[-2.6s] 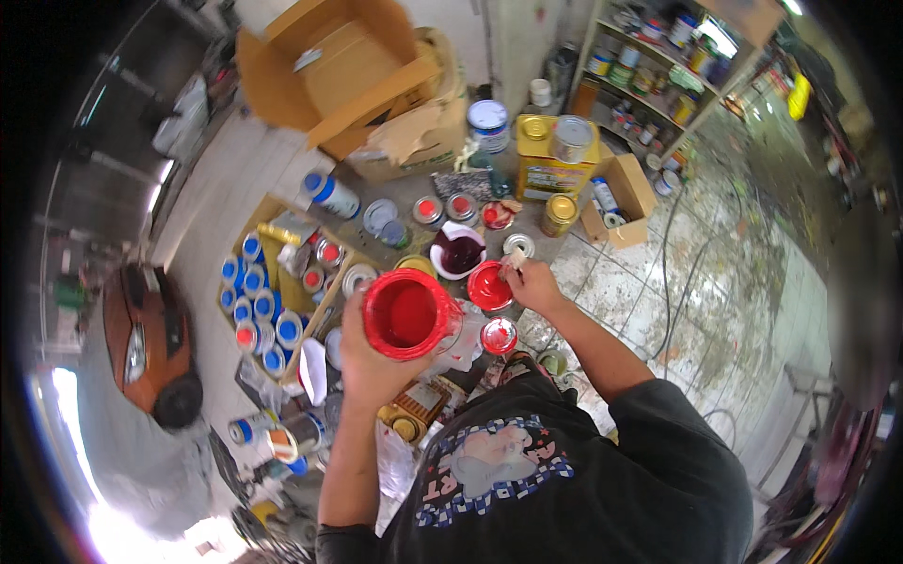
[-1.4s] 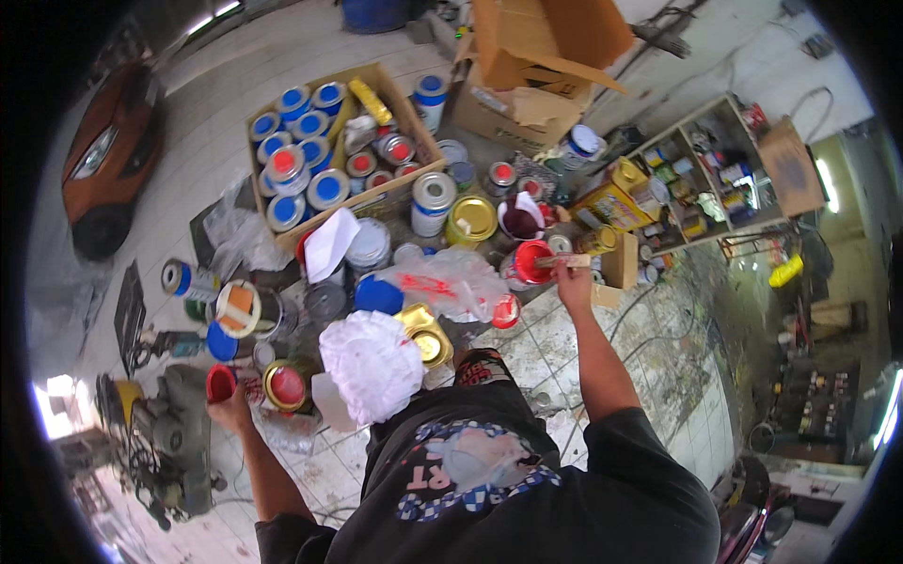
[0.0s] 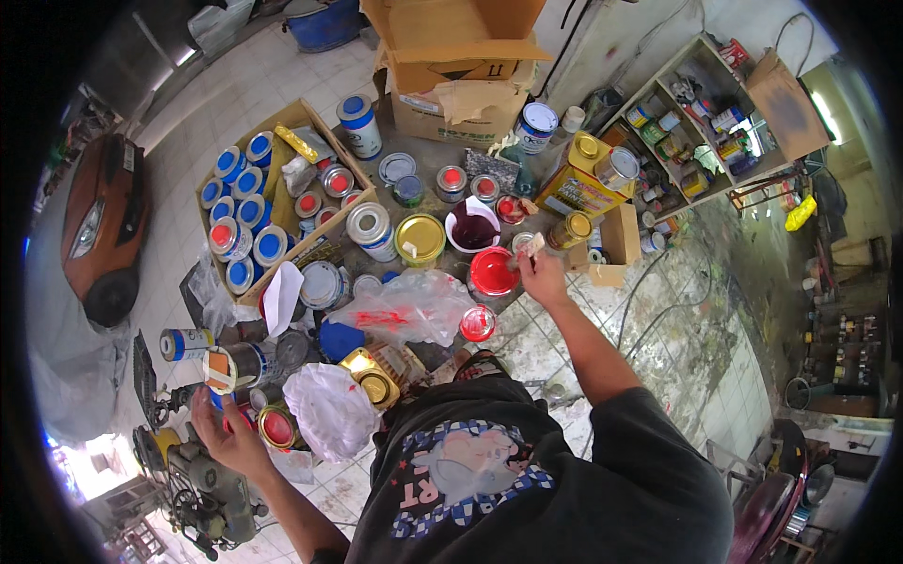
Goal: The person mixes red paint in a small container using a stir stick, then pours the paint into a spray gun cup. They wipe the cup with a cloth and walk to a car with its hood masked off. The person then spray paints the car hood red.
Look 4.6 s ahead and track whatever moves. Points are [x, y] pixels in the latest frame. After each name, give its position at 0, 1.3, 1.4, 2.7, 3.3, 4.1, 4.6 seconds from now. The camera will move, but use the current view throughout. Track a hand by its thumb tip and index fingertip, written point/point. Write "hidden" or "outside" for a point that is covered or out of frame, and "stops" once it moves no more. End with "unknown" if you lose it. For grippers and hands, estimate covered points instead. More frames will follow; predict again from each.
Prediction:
wooden stir stick: [525, 252] [506, 260] [511, 255] [535, 263] [540, 276] [547, 266] [515, 322]
left hand: [221, 401]/[206, 392] [301, 385]/[294, 374] [302, 385]/[294, 374] [315, 382]/[308, 371] [333, 363]/[327, 350] [355, 358]/[349, 343] [369, 362]/[365, 347]
right hand: [513, 260]/[513, 255] [507, 259]/[508, 258] [507, 259]/[508, 258] [540, 258]/[540, 256] [559, 268]/[558, 267] [570, 266]/[566, 261] [518, 354]/[516, 338]

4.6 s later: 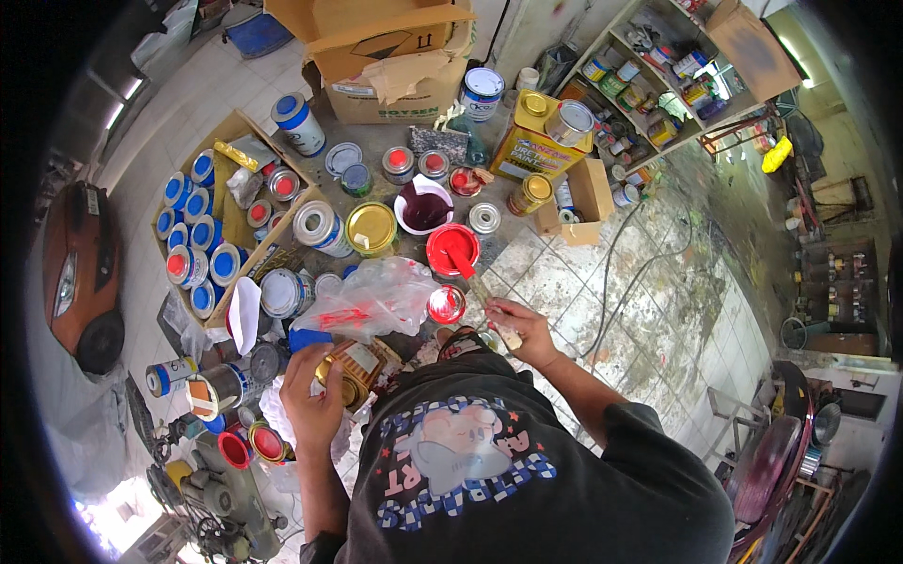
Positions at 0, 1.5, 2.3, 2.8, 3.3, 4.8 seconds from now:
small silver tin can: [569, 124] [566, 128] [505, 241] [488, 233] [483, 219] [471, 212]
round grey tin lid: [576, 116] [573, 119] [491, 233] [454, 211] [433, 219] [419, 232]
left hand: [333, 365]/[327, 351] [493, 259]/[502, 231] [489, 258]/[499, 219] [469, 235]/[452, 188] [459, 237]/[428, 192] [458, 240]/[425, 194]
right hand: [492, 331]/[487, 315] [547, 137]/[589, 119] [492, 264]/[498, 211] [499, 250]/[476, 212] [503, 243]/[465, 220] [503, 243]/[464, 223]

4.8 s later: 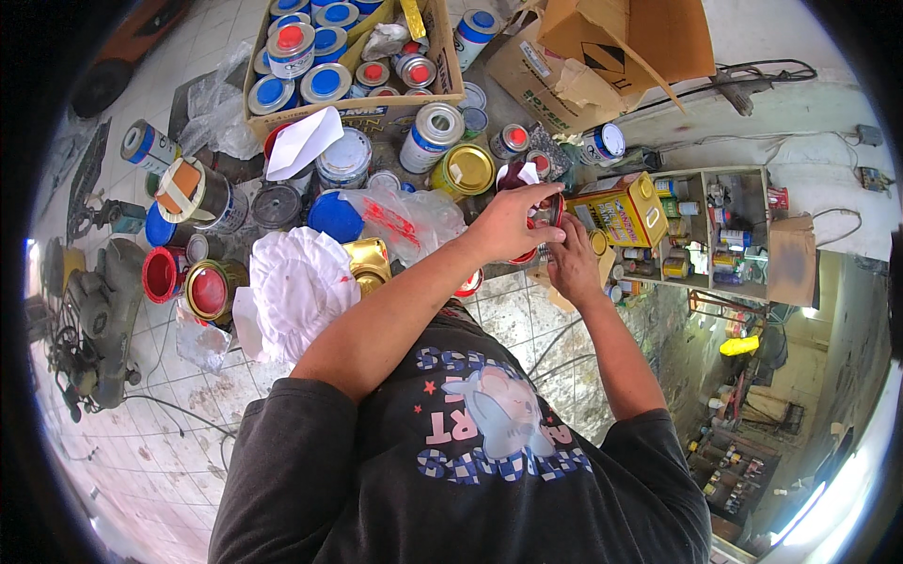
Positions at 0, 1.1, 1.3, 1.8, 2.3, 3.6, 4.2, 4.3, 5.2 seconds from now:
small silver tin can: [553, 223] [549, 222] [549, 223] [546, 228] [547, 234] [556, 256] [631, 238] [657, 228] [661, 216]
round grey tin lid: [549, 210] [547, 211] [547, 211] [543, 213] [543, 213] [564, 249] [640, 235] [667, 228] [673, 215]
left hand: [559, 238]/[560, 185] [557, 238]/[557, 186] [555, 239]/[556, 187] [554, 242]/[554, 189] [551, 240]/[551, 189] [538, 271]/[570, 238] [575, 254]/[590, 222] [545, 219]/[554, 188] [510, 214]/[524, 195]
right hand: [555, 263]/[544, 227] [553, 261]/[543, 230] [551, 262]/[542, 233] [548, 261]/[545, 233] [544, 261]/[547, 220] [528, 273]/[560, 238] [610, 238]/[643, 233] [639, 225]/[667, 231] [543, 241]/[544, 233]

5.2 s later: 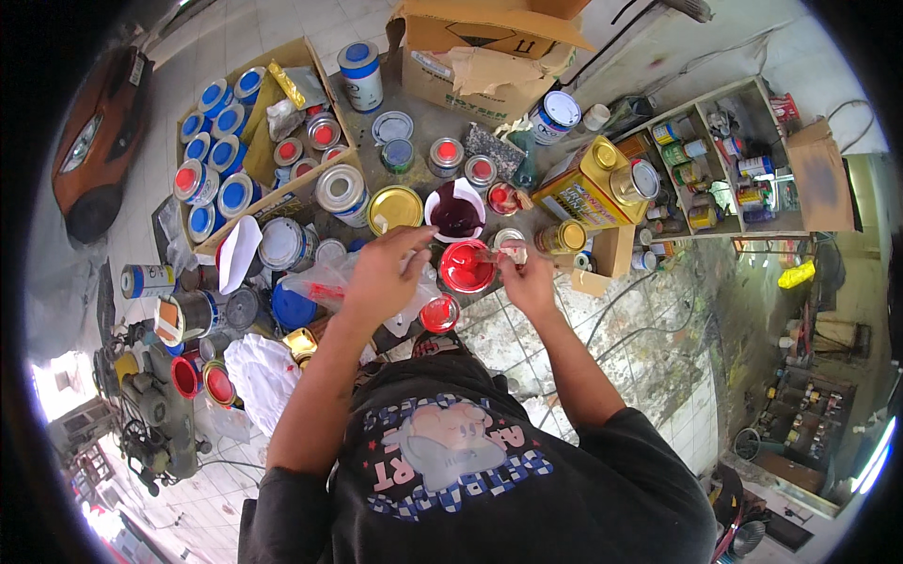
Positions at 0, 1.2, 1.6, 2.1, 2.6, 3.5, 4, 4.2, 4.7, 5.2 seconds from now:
wooden stir stick: [499, 255] [489, 266] [484, 262] [489, 256] [486, 257] [502, 255] [489, 263] [504, 263] [515, 276] [543, 277]
left hand: [424, 258]/[433, 233] [381, 532]/[407, 541] [326, 407]/[343, 394] [377, 411]/[377, 376] [377, 406]/[376, 377] [290, 453]/[294, 441] [208, 360]/[206, 350] [215, 334]/[211, 323] [234, 296]/[237, 275] [232, 281]/[231, 259]
right hand: [499, 258]/[501, 247] [501, 253]/[497, 247] [490, 257]/[490, 248] [489, 258]/[488, 249] [492, 253]/[491, 245] [519, 247]/[515, 243] [508, 255]/[505, 250] [519, 257]/[515, 246] [535, 269]/[533, 262] [586, 287]/[581, 276]

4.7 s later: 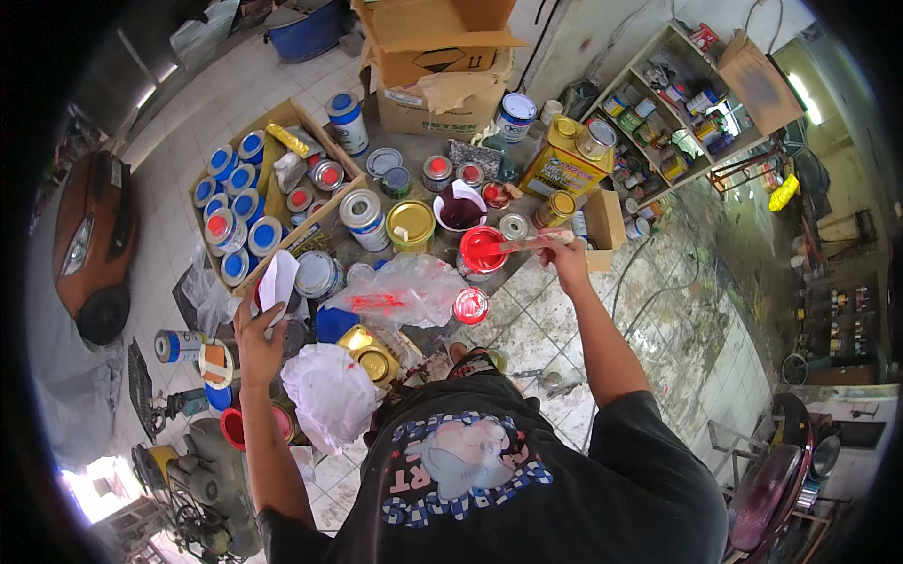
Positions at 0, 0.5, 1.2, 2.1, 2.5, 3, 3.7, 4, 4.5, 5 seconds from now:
wooden stir stick: [528, 244] [551, 238] [542, 235] [518, 238] [515, 232] [515, 232] [516, 233] [527, 237] [522, 217] [431, 154]
open can of red paint: [481, 251] [481, 251] [481, 251] [481, 251] [481, 251] [480, 252] [483, 255] [488, 258] [471, 251] [383, 224]
cup with white paper cone strainer: [277, 282] [274, 284] [252, 288] [257, 287] [252, 303] [256, 299] [259, 297] [262, 294] [265, 311] [273, 260]
left hand: [279, 325]/[279, 304] [273, 314]/[269, 294] [257, 310]/[245, 296] [265, 310]/[254, 295] [275, 314]/[257, 306] [273, 310]/[266, 316] [290, 319]/[269, 310] [293, 307]/[273, 308] [291, 319]/[258, 309] [287, 297]/[253, 249]
right hand: [543, 237]/[539, 233] [590, 239]/[583, 232] [581, 231]/[573, 226] [522, 236]/[518, 234] [498, 275]/[519, 240] [472, 279]/[501, 227] [471, 276]/[501, 228] [476, 278]/[509, 232] [463, 278]/[503, 211] [386, 265]/[403, 162]

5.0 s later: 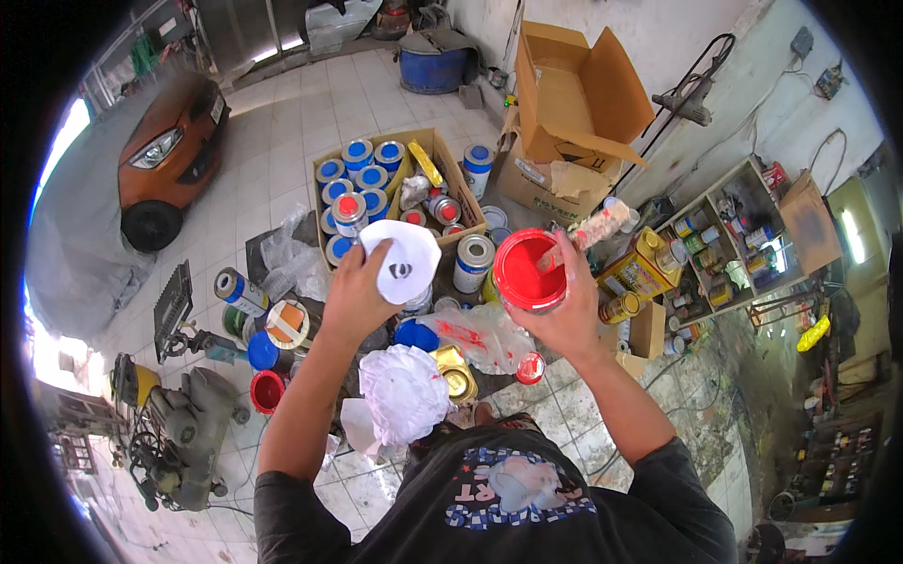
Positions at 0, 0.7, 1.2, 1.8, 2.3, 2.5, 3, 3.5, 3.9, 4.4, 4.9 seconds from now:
wooden stir stick: [586, 234] [603, 199] [574, 178] [530, 177] [534, 172] [527, 176] [545, 172] [552, 185] [560, 201] [582, 227] [625, 308]
open can of red paint: [531, 271] [550, 239] [541, 222] [518, 223] [525, 220] [522, 221] [524, 222] [533, 233] [543, 242] [553, 264] [578, 318]
cup with white paper cone strainer: [401, 261] [453, 237] [489, 259] [486, 259] [486, 265] [485, 267] [485, 266] [486, 271] [488, 275] [489, 276] [473, 264]
left hand: [398, 297]/[390, 243] [452, 274]/[445, 217] [470, 290]/[469, 223] [472, 290]/[467, 218] [476, 291]/[468, 223] [474, 294]/[467, 223] [469, 298]/[465, 224] [472, 301]/[470, 228] [470, 305]/[476, 232] [475, 309]/[476, 233] [467, 297]/[460, 221]
right hand: [512, 303]/[560, 232] [531, 264]/[581, 196] [534, 259]/[556, 189] [516, 254]/[519, 189] [519, 255]/[523, 186] [518, 254]/[519, 188] [517, 255]/[529, 186] [530, 264]/[537, 198] [540, 271]/[547, 209] [550, 295]/[565, 233] [561, 332]/[609, 300]

